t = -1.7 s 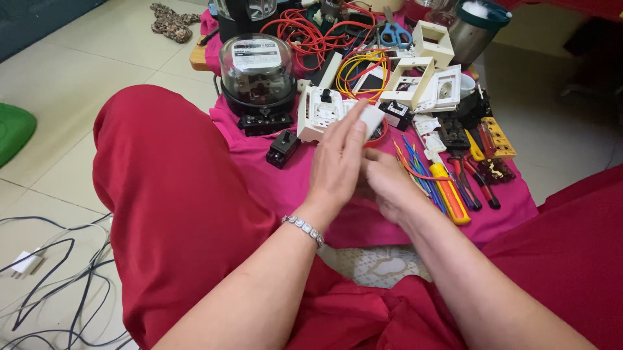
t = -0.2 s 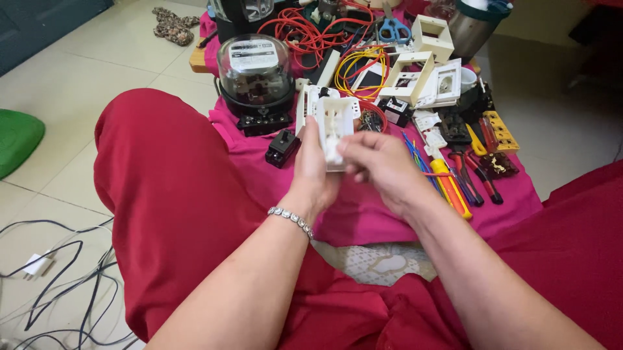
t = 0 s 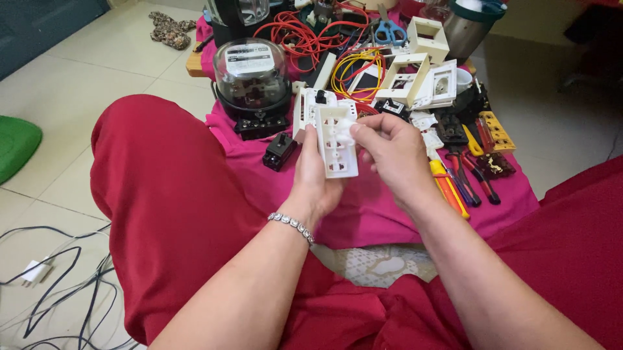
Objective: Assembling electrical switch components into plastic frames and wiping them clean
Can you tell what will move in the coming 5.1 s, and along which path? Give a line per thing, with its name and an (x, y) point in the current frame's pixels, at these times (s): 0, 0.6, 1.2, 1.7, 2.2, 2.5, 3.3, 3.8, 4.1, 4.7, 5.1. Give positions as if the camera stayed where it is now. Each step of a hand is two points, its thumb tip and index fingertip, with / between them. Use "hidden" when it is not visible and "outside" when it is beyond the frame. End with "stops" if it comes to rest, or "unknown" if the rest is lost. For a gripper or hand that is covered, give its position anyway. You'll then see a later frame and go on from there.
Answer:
white triple socket cover: (337, 141) (337, 142) (337, 137) (350, 144) (353, 148) (348, 144) (364, 157) (366, 164) (362, 159) stops
white cotton wad: (346, 131) (336, 158) (337, 154) (358, 132) (353, 131) (346, 141) (381, 135) (379, 139) (377, 137) (367, 134) (378, 138)
left hand: (308, 121)/(330, 123) (310, 125)/(332, 130) (320, 118)/(336, 131) (329, 108)/(341, 118) (324, 119)/(349, 128) (321, 121)/(346, 127) (341, 121)/(361, 134) (347, 135)/(366, 148) (342, 128)/(362, 140) (335, 130)/(357, 140) (345, 124)/(357, 142)
right hand: (354, 129)/(355, 128) (340, 163)/(340, 157) (342, 160)/(339, 158) (355, 136)/(358, 127) (353, 131)/(362, 118) (342, 144)/(343, 137) (377, 133)/(382, 130) (365, 138)/(369, 132) (371, 138)/(372, 133) (366, 139)/(366, 130) (374, 138)/(378, 131)

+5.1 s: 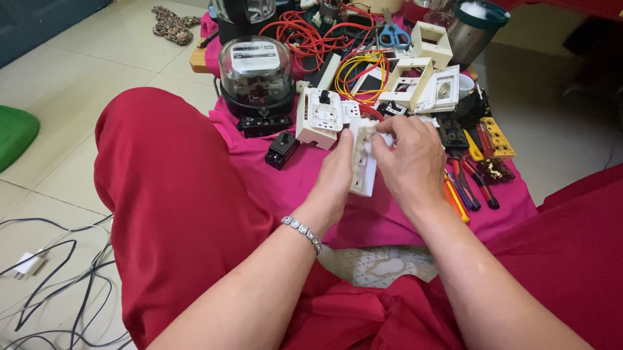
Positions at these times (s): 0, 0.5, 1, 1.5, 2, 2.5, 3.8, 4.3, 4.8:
white triple socket cover: (364, 158) (366, 159) (370, 176) (364, 166) (362, 163) (365, 159) (334, 140) (361, 154) (362, 161)
white cotton wad: (381, 139) (376, 128) (374, 137) (377, 139) (377, 139) (377, 138) (365, 143) (369, 128) (375, 134)
left hand: (348, 124)/(359, 143) (342, 134)/(364, 146) (363, 135)/(365, 159) (361, 134)/(363, 152) (359, 134)/(365, 150) (360, 136)/(364, 141) (316, 112)/(323, 122) (332, 130)/(356, 135) (346, 130)/(365, 139)
right hand: (376, 139)/(380, 132) (377, 131)/(382, 125) (375, 144)/(369, 129) (380, 143)/(381, 139) (379, 145)/(382, 143) (378, 147)/(380, 156) (362, 147)/(369, 125) (376, 124)/(375, 116) (361, 136)/(368, 127)

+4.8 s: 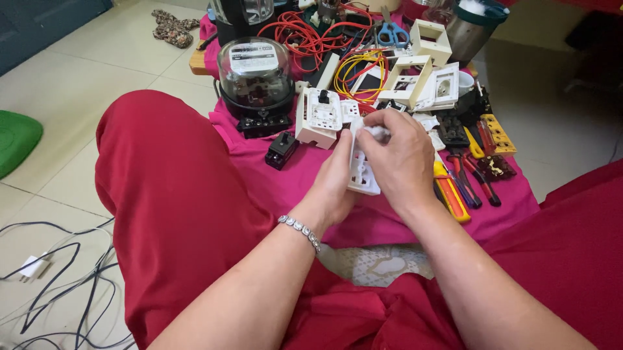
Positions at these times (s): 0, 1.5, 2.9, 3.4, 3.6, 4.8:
white cotton wad: (373, 132) (371, 143) (365, 145) (366, 133) (365, 128) (367, 143)
left hand: (344, 129)/(364, 138) (357, 134)/(364, 134) (347, 131)/(355, 139) (352, 129)/(361, 139) (353, 126)/(359, 138) (337, 131)/(352, 120)
right hand: (359, 135)/(366, 126) (370, 131)/(373, 131) (356, 148)/(360, 145) (362, 135)/(370, 135) (358, 132)/(362, 127) (364, 134)/(367, 136)

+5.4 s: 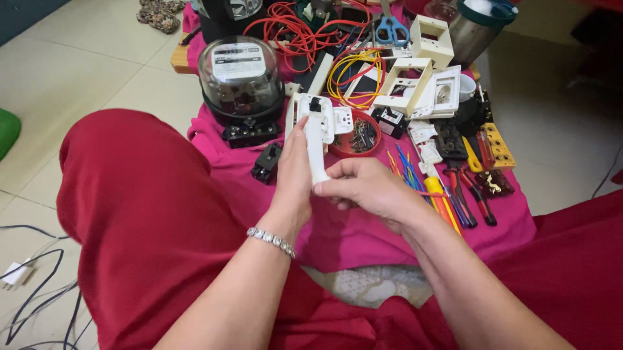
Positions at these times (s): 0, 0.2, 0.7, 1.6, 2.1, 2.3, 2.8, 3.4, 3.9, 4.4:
white triple socket cover: (315, 149) (322, 141) (301, 99) (314, 115) (295, 100) stops
white cotton wad: (374, 155) (380, 153) (399, 148) (394, 143) (391, 141) (378, 154) (370, 156) (380, 142) (392, 130) (394, 94)
cream plastic mounting box frame: (404, 87) (404, 87) (404, 87) (405, 102) (382, 94) (354, 102) (336, 112) (360, 81) (357, 83) (383, 104)
left hand: (299, 125)/(309, 113) (320, 118)/(307, 108) (320, 104)/(289, 83) (324, 132)/(313, 96) (338, 132)/(331, 105) (326, 114)/(312, 108) (304, 101)/(312, 107) (311, 96)/(274, 97) (333, 89)/(346, 98) (384, 125)/(359, 103)
right hand: (315, 191)/(322, 185) (323, 176)/(325, 174) (396, 138)/(398, 139) (399, 136)/(407, 126) (378, 137)/(382, 123) (364, 159)/(361, 136) (354, 164)/(345, 144) (361, 145)/(358, 123) (373, 134)/(373, 105) (403, 98)/(395, 82)

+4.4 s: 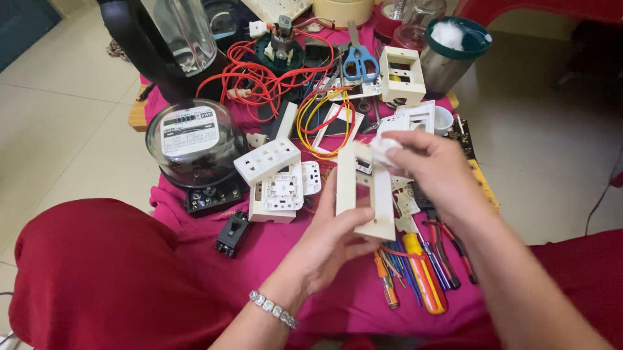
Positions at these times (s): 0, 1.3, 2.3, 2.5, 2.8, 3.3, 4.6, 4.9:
white cotton wad: (384, 151) (367, 155) (370, 154) (373, 151) (356, 172) (357, 170) (385, 164) (381, 165)
cream plastic mounting box frame: (365, 192) (353, 208) (338, 187) (345, 186) (346, 190) (346, 193) (357, 192) (347, 177)
left hand: (367, 214)/(343, 163) (363, 213)/(341, 182) (344, 205)/(331, 176) (362, 203)/(345, 181) (353, 210)/(350, 184) (349, 215)/(347, 188) (367, 218)/(357, 169) (359, 195)/(329, 155)
right hand: (393, 157)/(385, 135) (366, 163)/(370, 154) (372, 157)/(372, 145) (373, 159)/(375, 146) (354, 175)/(353, 164) (354, 176)/(354, 166) (366, 160)/(361, 154) (383, 145)/(375, 153)

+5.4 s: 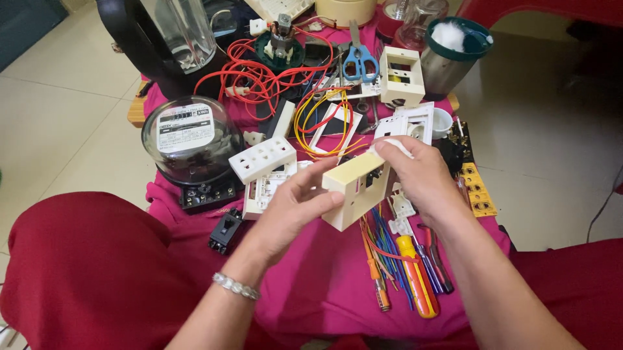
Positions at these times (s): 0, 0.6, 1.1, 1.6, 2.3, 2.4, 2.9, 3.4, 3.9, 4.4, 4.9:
white cotton wad: (391, 147) (383, 155) (370, 158) (371, 160) (373, 157) (366, 161) (381, 154) (379, 151) (374, 153) (377, 153) (392, 152)
cream plastic mounting box frame: (356, 188) (337, 178) (345, 182) (351, 184) (348, 182) (348, 182) (349, 181) (347, 180) (346, 182) (348, 182) (359, 188)
left hand: (347, 202)/(337, 159) (345, 200)/(331, 160) (353, 205)/(345, 162) (357, 208)/(351, 164) (358, 203)/(347, 160) (355, 204)/(346, 161) (355, 204)/(347, 160) (355, 205)/(349, 160) (354, 204)/(347, 164) (358, 206)/(350, 165) (369, 216)/(356, 171)
right hand: (376, 146)/(375, 142) (373, 158)/(371, 141) (378, 154)/(375, 149) (376, 158)/(375, 151) (387, 163)/(372, 149) (373, 157)/(366, 152) (379, 158)/(377, 146) (370, 153)/(369, 142) (366, 153)/(366, 146) (369, 154)/(371, 147) (384, 156)/(385, 142)

